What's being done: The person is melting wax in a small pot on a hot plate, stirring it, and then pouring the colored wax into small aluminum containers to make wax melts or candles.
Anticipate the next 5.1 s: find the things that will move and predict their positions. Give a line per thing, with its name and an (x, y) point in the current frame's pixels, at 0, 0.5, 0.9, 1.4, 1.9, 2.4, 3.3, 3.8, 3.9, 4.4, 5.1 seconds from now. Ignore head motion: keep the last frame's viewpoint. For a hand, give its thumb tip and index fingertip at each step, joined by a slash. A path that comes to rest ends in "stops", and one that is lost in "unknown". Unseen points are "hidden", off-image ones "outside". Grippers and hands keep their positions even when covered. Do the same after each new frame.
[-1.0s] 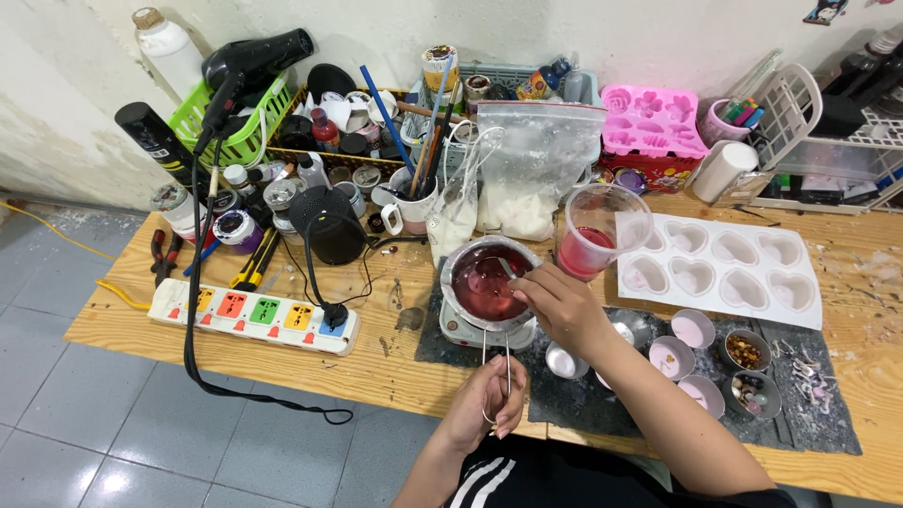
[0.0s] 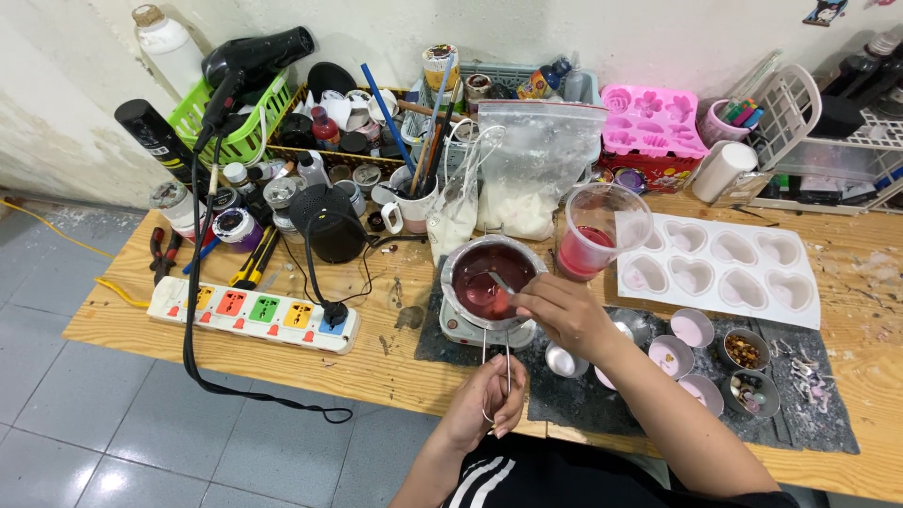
metal spoon: (511, 292) (528, 273) (518, 285) (526, 284) (529, 278) (528, 287) (525, 272) (527, 267) (525, 276) (530, 279) (523, 283)
right hand: (517, 312)/(514, 298) (531, 280)/(528, 272) (522, 308)/(517, 291) (533, 299)/(532, 288) (529, 277)/(532, 275) (530, 298)/(532, 289) (526, 268)/(532, 269) (534, 280)/(527, 267) (536, 288)/(527, 276) (538, 292)/(535, 281) (533, 284)/(528, 281)

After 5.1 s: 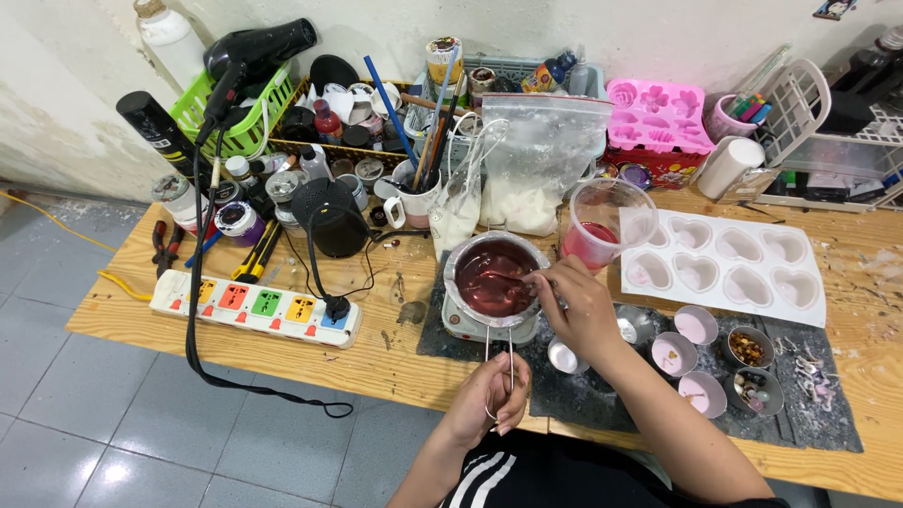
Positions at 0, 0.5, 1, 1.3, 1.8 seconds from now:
metal spoon: (526, 281) (526, 292) (533, 301) (535, 316) (539, 314)
right hand: (536, 281)/(531, 278) (536, 285)/(529, 285) (566, 296)/(554, 295) (558, 328)/(550, 324) (573, 336)/(566, 333)

